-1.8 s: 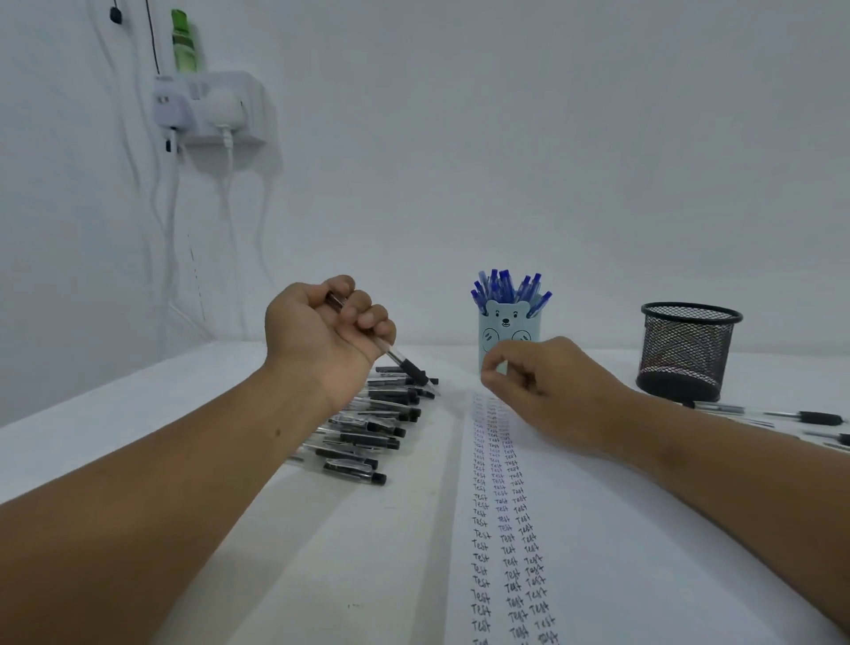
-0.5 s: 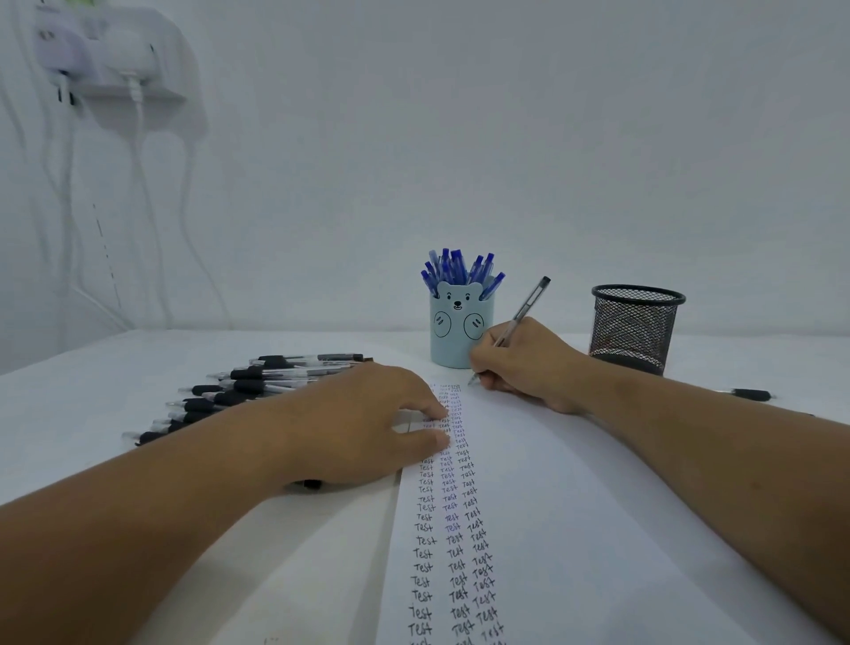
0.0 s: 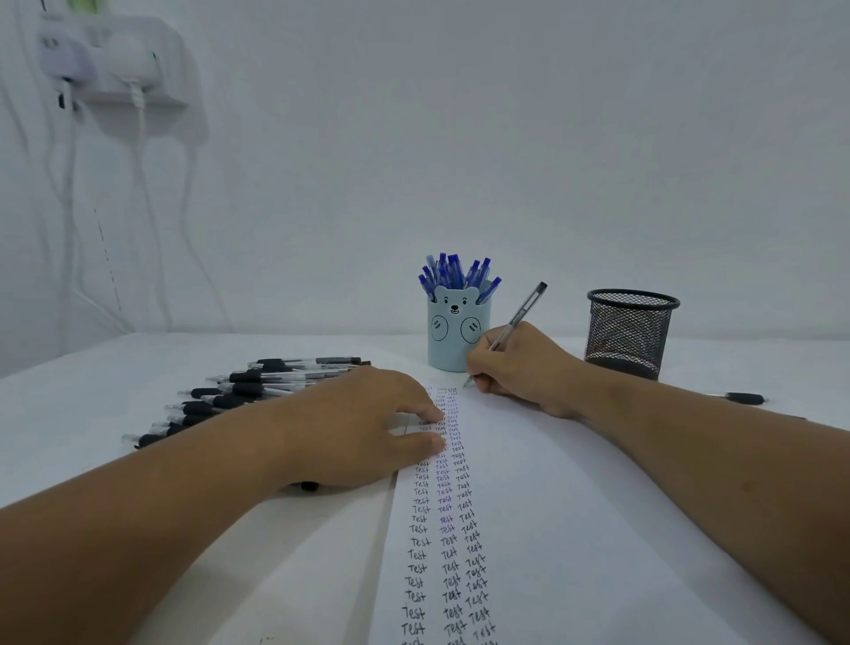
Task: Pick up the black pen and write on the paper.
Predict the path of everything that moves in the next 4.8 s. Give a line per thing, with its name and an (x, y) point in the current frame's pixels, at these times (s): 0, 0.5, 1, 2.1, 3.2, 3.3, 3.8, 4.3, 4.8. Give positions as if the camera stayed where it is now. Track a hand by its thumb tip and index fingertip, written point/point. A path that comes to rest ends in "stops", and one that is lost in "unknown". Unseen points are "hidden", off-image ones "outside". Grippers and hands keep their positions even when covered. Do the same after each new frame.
black retractable pen: (505, 335) (505, 335) (506, 332) (522, 317) (664, 378) (692, 392) hidden hidden hidden
left hand: (444, 434)/(445, 410) (442, 433)/(446, 410) (442, 433)/(446, 411) (442, 435)/(444, 410) (474, 420)/(457, 403) (478, 425)/(463, 411) (432, 398)/(442, 395) (339, 398)/(349, 382) (346, 391)/(356, 379)
right hand: (471, 367)/(477, 375) (472, 366)/(480, 377) (473, 364)/(478, 374) (493, 313)/(492, 344) (648, 390)/(651, 380) (680, 397)/(683, 395) (594, 365)/(582, 376) (430, 417)/(432, 403) (430, 416)/(436, 402)

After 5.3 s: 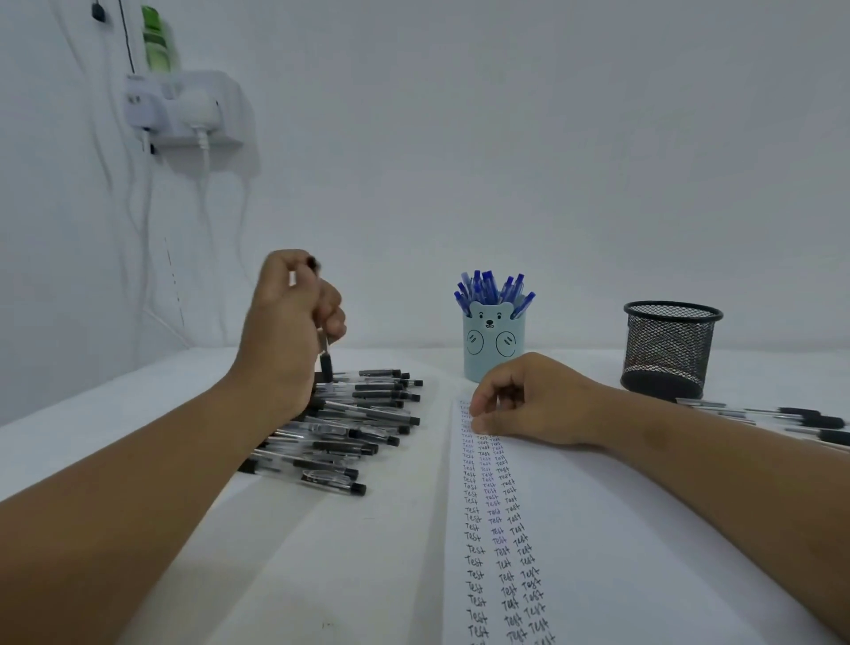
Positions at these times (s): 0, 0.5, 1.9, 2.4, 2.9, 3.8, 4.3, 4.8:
black retractable pen: (320, 326) (367, 351) (536, 343) (533, 345) (534, 345) (533, 344) (556, 315) (503, 341)
left hand: (307, 270)/(320, 279) (319, 298)/(326, 315) (470, 432)/(473, 422) stops
right hand: (467, 426)/(473, 416) (456, 367)/(456, 361) (503, 389)/(508, 393) (503, 391)/(508, 397) (507, 389)/(514, 396) (507, 387)/(515, 391) (521, 298)/(552, 343) (502, 337)/(512, 348)

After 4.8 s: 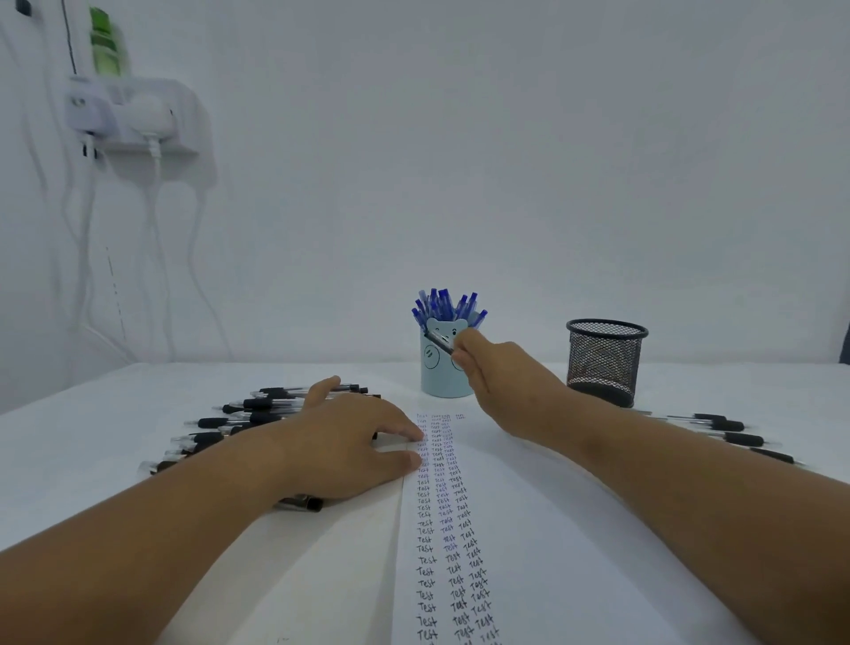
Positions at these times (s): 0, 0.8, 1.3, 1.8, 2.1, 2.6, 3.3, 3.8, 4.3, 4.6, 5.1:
black retractable pen: (458, 354) (687, 417) hidden hidden hidden hidden hidden hidden hidden hidden hidden
black retractable pen: hidden hidden hidden (314, 427) (309, 330) (303, 348) (507, 357) (497, 364) stops
left hand: (423, 445)/(428, 432) (437, 449)/(425, 431) (394, 403)/(399, 408) (348, 430)/(348, 426) (300, 313)/(321, 343) (245, 302)/(275, 332) (427, 430)/(436, 402) (434, 473)/(437, 443) stops
right hand: (457, 350)/(467, 361) (677, 414)/(673, 418) (517, 396)/(507, 403) (437, 438)/(443, 427) (434, 423)/(443, 426) (429, 388)/(432, 385) (466, 387)/(464, 382) (463, 396)/(475, 403) (459, 399)/(471, 405) (461, 398)/(478, 403) (462, 397)/(477, 400)

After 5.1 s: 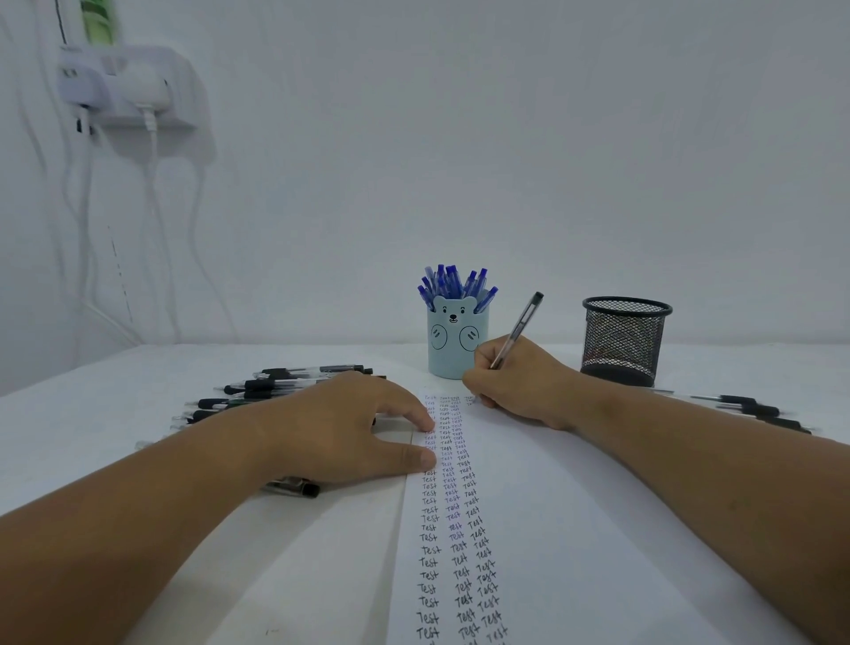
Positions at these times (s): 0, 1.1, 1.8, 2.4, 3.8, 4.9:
black retractable pen: (507, 346) (515, 339) (486, 319) (465, 334) hidden hidden
left hand: (437, 458)/(440, 429) (436, 457)/(437, 428) (433, 458)/(437, 426) (439, 445)/(438, 429) (339, 409)/(346, 398) (257, 276)/(277, 285)
right hand: (470, 380)/(486, 384) (476, 363)/(489, 374) (468, 317)/(476, 338) (447, 333)/(466, 349) (440, 427)/(448, 414) (429, 389)/(454, 408)

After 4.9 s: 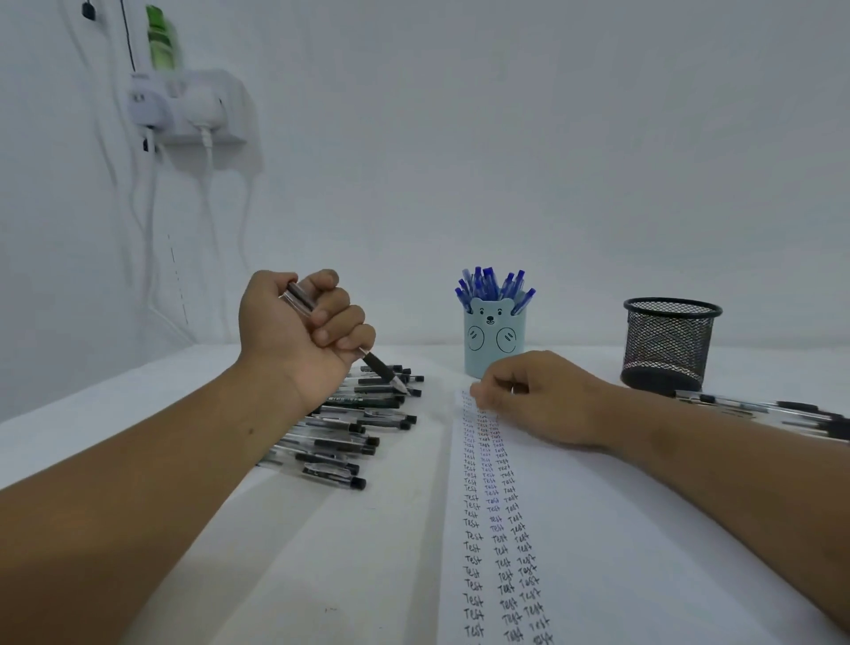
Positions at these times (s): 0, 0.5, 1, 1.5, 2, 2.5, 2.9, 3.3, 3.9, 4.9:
black retractable pen: (348, 339) (406, 352) (574, 330) (547, 346) (546, 346) (546, 347) (545, 346) (548, 347) (548, 344) (536, 318)
left hand: (309, 281)/(328, 288) (368, 297)/(381, 321) (468, 396)/(469, 389) (473, 450)/(472, 427) stops
right hand: (468, 390)/(492, 409) (440, 388)/(438, 380) (519, 367)/(526, 363) (494, 374)/(527, 384) (496, 377)/(526, 383) (503, 380)/(529, 382) (504, 380)/(526, 381) (507, 382)/(530, 384) (509, 380)/(533, 382) (502, 321)/(517, 324)

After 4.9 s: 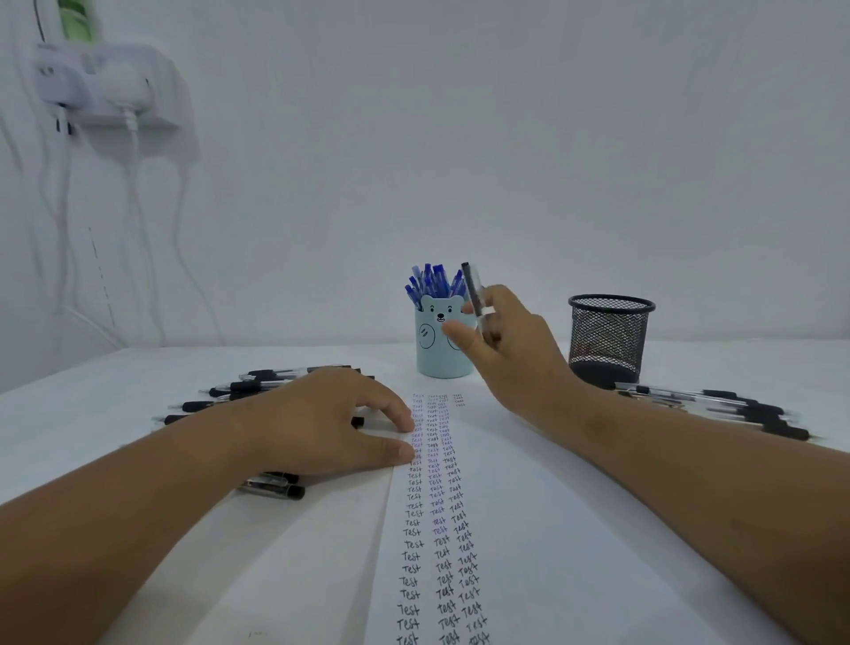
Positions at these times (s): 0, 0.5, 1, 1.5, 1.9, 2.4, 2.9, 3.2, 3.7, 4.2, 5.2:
black retractable pen: (482, 314) (453, 335) (568, 352) (670, 382) hidden hidden hidden hidden hidden hidden hidden
black retractable pen: hidden hidden hidden hidden hidden (196, 453) (227, 499) (227, 499) (215, 500) (344, 279) (347, 355)
left hand: (418, 450)/(418, 427) (416, 449)/(417, 428) (424, 418)/(407, 426) (425, 426)/(414, 430) (339, 392)/(350, 391) (335, 420)/(334, 411) (350, 410)/(355, 409) (308, 387)/(318, 390) (168, 461)/(200, 448) (292, 258)/(317, 286) (295, 306)/(308, 316)
right hand: (450, 318)/(465, 321) (440, 338)/(465, 361) (569, 350)/(557, 354) (664, 361)/(644, 363) (452, 397)/(451, 393) (423, 423)/(433, 409) (422, 422)/(432, 409) (424, 420)/(434, 410) (425, 424)/(432, 414) (420, 423)/(429, 411) (431, 366)/(436, 380)

